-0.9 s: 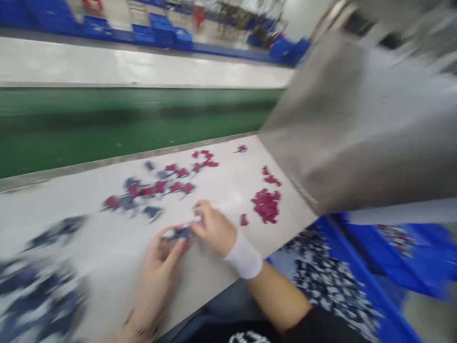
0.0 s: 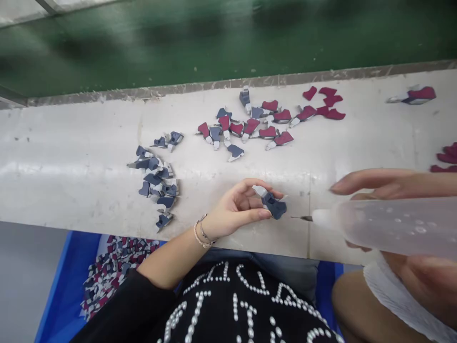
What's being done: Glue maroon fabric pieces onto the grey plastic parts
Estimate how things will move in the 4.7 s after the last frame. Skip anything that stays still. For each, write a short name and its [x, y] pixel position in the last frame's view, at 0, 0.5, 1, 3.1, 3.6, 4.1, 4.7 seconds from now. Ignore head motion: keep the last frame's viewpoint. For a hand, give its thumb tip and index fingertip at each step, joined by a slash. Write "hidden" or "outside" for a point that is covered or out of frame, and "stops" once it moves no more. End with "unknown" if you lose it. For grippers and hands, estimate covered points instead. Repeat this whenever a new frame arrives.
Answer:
clear glue bottle with needle tip: [315, 192] [356, 212] [351, 215] hidden hidden [382, 203] [293, 171]
left hand: [269, 213]/[270, 190] [271, 211]/[273, 192] [272, 214]/[273, 193] [269, 215]/[275, 185] [271, 219]/[279, 188] [261, 206]/[261, 181] [262, 220]/[257, 193]

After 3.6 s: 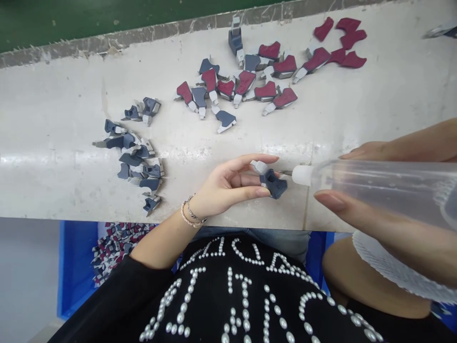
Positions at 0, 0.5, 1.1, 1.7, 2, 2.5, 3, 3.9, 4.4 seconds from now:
clear glue bottle with needle tip: hidden [417, 166] [298, 137] stops
grey and white plastic part: [271, 181] [261, 170] [261, 179] [268, 184] [269, 182] [267, 179] [272, 179] [272, 182] [276, 189]
maroon fabric piece: hidden [350, 177] [343, 177] [339, 176] [332, 173] [284, 186] [277, 183] [275, 183] [275, 196]
left hand: [266, 196]/[277, 159] [255, 182]/[256, 152] [256, 197]/[251, 167] [271, 203]/[270, 177] [271, 201]/[273, 177] [268, 189]/[269, 172] [277, 197]/[277, 177] [277, 197]/[276, 182] [277, 203]/[281, 192]

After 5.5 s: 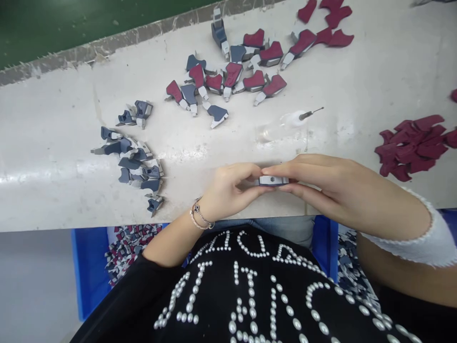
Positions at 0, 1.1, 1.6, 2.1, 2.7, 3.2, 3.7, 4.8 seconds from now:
clear glue bottle with needle tip: [291, 121] [291, 121] [319, 117] [332, 130] [443, 151] [366, 154] [343, 138] [338, 168]
grey and white plastic part: [273, 180] [182, 95] [195, 117] stops
grey and white plastic part: hidden hidden hidden hidden [137, 113] [129, 122] [245, 163] [265, 180]
left hand: [275, 190]/[267, 182] [187, 95]/[186, 84] [154, 81]/[162, 87] [177, 73]/[179, 73] [153, 123]/[150, 107] [134, 129]/[132, 117] [255, 170]/[255, 152] [264, 192]/[268, 174]
right hand: [285, 187]/[258, 175] [288, 138]/[291, 111] [297, 129]/[286, 122] [309, 146]/[303, 130] [423, 151]/[353, 141] [366, 155]/[320, 141] [297, 159]/[299, 145] [296, 185]/[313, 171]

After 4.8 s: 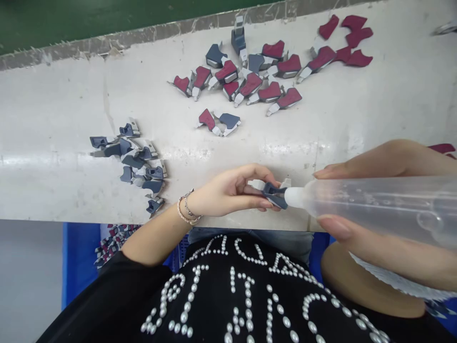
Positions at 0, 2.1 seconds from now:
clear glue bottle with needle tip: [375, 204] [386, 213]
right hand: [314, 209]/[332, 195] [339, 224]/[356, 203]

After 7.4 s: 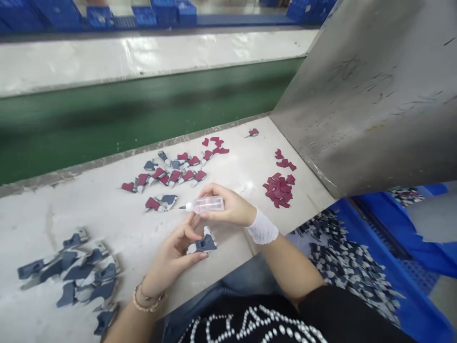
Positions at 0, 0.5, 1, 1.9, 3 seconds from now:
grey and white plastic part: [204, 244] [211, 237] [200, 233] [213, 246] [216, 256]
maroon fabric piece: hidden hidden [269, 193] [216, 248] [221, 259]
left hand: [205, 252]/[199, 244] [213, 245]/[204, 238] [205, 242]/[197, 234] [223, 252]/[215, 244] [225, 264]/[217, 255]
right hand: [200, 213]/[198, 200] [204, 210]/[201, 200] [263, 197]/[268, 192] [217, 250]/[224, 245] [216, 249]/[219, 255]

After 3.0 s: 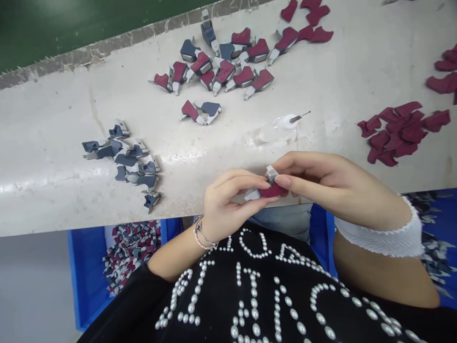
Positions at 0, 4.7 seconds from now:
clear glue bottle with needle tip: [280, 127] [392, 157]
grey and white plastic part: [267, 187] [191, 91]
maroon fabric piece: [273, 191] [190, 89]
left hand: [274, 199]/[270, 185] [235, 146]/[225, 144]

